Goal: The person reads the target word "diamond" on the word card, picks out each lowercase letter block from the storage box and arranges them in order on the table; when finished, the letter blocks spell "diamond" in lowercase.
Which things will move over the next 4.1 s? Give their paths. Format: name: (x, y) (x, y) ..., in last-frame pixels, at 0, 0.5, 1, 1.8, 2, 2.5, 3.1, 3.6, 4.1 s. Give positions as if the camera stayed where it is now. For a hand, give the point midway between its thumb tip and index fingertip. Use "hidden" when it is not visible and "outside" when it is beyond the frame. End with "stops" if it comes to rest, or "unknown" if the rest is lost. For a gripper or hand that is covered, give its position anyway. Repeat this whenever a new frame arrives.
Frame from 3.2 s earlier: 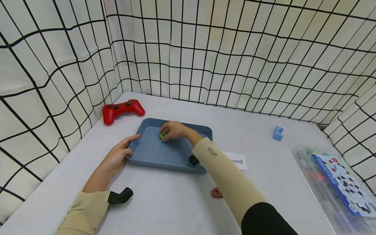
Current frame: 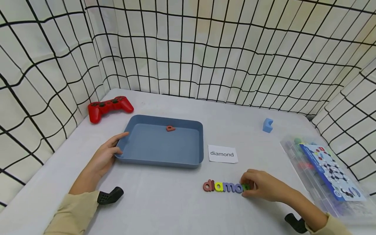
red letter d block: (170, 129) (170, 129) (170, 129) (169, 129) (170, 129) (167, 129) (167, 132) (166, 134) (162, 135)
right hand: (234, 189) (226, 170) (189, 138) (163, 128) (164, 129) (160, 129) (158, 134) (159, 136) (155, 138)

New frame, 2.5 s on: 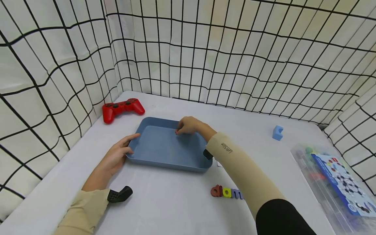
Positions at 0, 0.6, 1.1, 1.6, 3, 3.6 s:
red letter d block: (177, 132) (177, 135) (176, 137) (173, 137) (265, 194) (264, 195)
right hand: (171, 131) (168, 136) (169, 138) (166, 140) (255, 192) (255, 195)

